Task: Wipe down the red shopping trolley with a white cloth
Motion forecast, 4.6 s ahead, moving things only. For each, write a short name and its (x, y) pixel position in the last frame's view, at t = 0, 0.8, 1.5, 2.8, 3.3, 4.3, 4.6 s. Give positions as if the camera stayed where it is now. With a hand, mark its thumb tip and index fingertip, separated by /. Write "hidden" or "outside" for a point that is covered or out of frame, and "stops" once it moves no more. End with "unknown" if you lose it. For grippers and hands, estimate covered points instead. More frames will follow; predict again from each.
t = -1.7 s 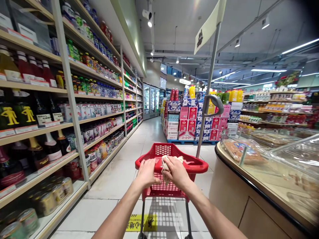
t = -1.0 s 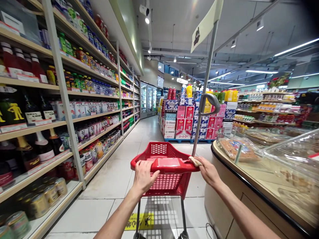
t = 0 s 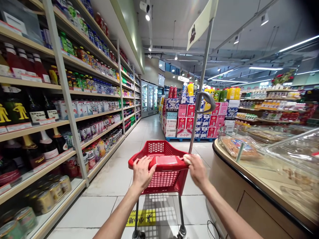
white cloth: (187, 160) (189, 159) (170, 162) (164, 161) (173, 160) (183, 160) (166, 161)
right hand: (189, 165)/(183, 158) (188, 160)/(184, 157) (174, 166)/(170, 161) (166, 166)/(162, 159) (176, 164)/(172, 158) (183, 159)/(178, 155) (167, 167)/(162, 160)

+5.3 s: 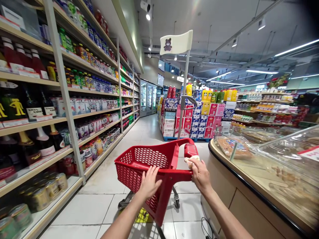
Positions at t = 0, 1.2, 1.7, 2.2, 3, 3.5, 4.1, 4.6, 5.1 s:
red shopping trolley: (156, 174) (156, 178) (157, 178) (157, 179) (160, 179) stops
white cloth: (191, 161) (186, 166) (184, 172) (174, 173) (148, 177) (141, 181) (130, 181) (131, 180) (147, 183)
left hand: (161, 181)/(160, 168) (155, 193)/(158, 175) (145, 195)/(149, 176) (145, 197)/(149, 178) (146, 182)/(150, 174) (138, 186)/(141, 178) (132, 189)/(132, 178) (130, 180)/(134, 177) (143, 182)/(145, 180)
right hand: (192, 166)/(186, 162) (187, 169)/(185, 164) (183, 170)/(181, 166) (173, 173)/(171, 170) (174, 175)/(174, 165) (177, 179)/(175, 172) (176, 181)/(176, 172) (179, 182)/(175, 175) (180, 181)/(177, 174)

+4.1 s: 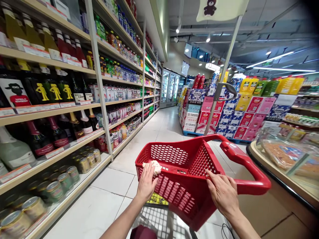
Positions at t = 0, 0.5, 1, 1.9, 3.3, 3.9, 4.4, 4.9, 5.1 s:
red shopping trolley: (185, 175) (187, 175) (188, 175) (186, 172) (186, 168) (186, 168) (184, 169) (186, 171) (187, 173)
white cloth: (154, 167) (154, 166) (172, 173) (186, 170) (191, 166) (203, 170) (187, 168) (179, 169) (158, 165)
left hand: (156, 175)/(156, 165) (154, 166)/(157, 164) (168, 171)/(169, 170) (182, 171)/(184, 168) (194, 168)/(195, 164) (199, 172)/(201, 167) (183, 171)/(183, 165) (175, 170)/(176, 167) (159, 166)/(161, 163)
right hand: (209, 181)/(207, 171) (213, 183)/(207, 174) (214, 182)/(209, 174) (225, 178)/(220, 168) (246, 173)/(239, 161) (234, 172)/(228, 159) (206, 171)/(201, 164) (202, 175)/(197, 170) (201, 175)/(196, 170)

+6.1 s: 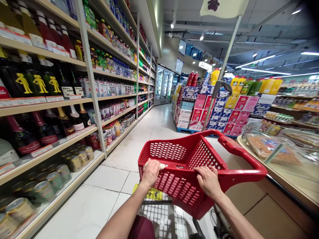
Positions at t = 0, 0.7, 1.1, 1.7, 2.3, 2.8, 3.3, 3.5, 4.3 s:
red shopping trolley: (187, 170) (188, 180) (187, 180) (190, 177) stops
white cloth: (159, 166) (149, 170) (151, 169) (179, 174) (164, 169) (160, 168) (153, 167) (174, 173) (157, 170)
left hand: (156, 167)/(158, 164) (150, 171)/(153, 168) (153, 171)/(157, 166) (174, 174)/(176, 172) (165, 168)/(167, 167) (165, 169)/(168, 166) (154, 168)/(158, 163) (169, 175)/(172, 171) (152, 180)/(151, 164)
right hand: (200, 174)/(193, 170) (201, 181)/(193, 177) (200, 181)/(192, 176) (201, 180)/(192, 173) (206, 180)/(197, 175) (208, 181)/(200, 171) (198, 184)/(191, 174) (193, 185)/(186, 175) (158, 176)/(155, 167)

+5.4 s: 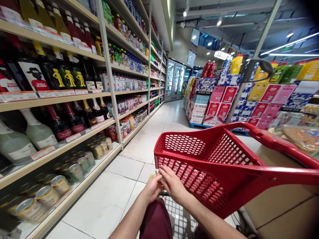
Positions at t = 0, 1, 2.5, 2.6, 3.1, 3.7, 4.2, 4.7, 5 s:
red shopping trolley: (209, 167) (211, 165) (211, 162) (212, 162) (214, 161) (221, 163) (220, 163) (222, 164) (220, 163)
white cloth: (159, 173) (183, 174) (222, 182) (228, 185) (276, 174) (267, 180) (280, 200) (292, 172) (265, 171)
left hand: (164, 174)/(165, 173) (169, 178)/(167, 176) (214, 188)/(210, 184) (214, 187)/(210, 183) (222, 191)/(219, 186) (274, 192)/(264, 180) (292, 201)/(284, 195) (234, 193)/(229, 188) (229, 193)/(226, 187)
right hand: (164, 182)/(159, 171) (176, 180)/(171, 178) (230, 192)/(219, 184) (238, 192)/(226, 183) (286, 187)/(277, 175) (287, 190)/(276, 175) (283, 201)/(288, 185) (302, 186)/(292, 173) (280, 181)/(265, 171)

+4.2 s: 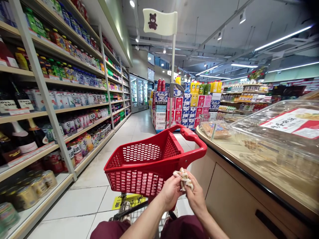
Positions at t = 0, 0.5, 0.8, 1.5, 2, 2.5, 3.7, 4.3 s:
white cloth: (183, 179) (188, 158) (178, 162) (163, 165) (146, 182) (126, 181) (126, 185) (149, 173)
left hand: (184, 177)/(185, 175) (166, 186)/(165, 184) (164, 188)/(163, 184) (153, 189)/(153, 184) (138, 190)/(137, 187) (117, 193)/(118, 185) (113, 194)/(115, 188) (135, 188)/(136, 182)
right hand: (187, 180)/(188, 167) (194, 165)/(187, 159) (185, 166)/(177, 162) (169, 176)/(162, 173) (148, 189)/(142, 188) (127, 191)/(122, 190) (127, 192)/(125, 194) (152, 185)/(147, 184)

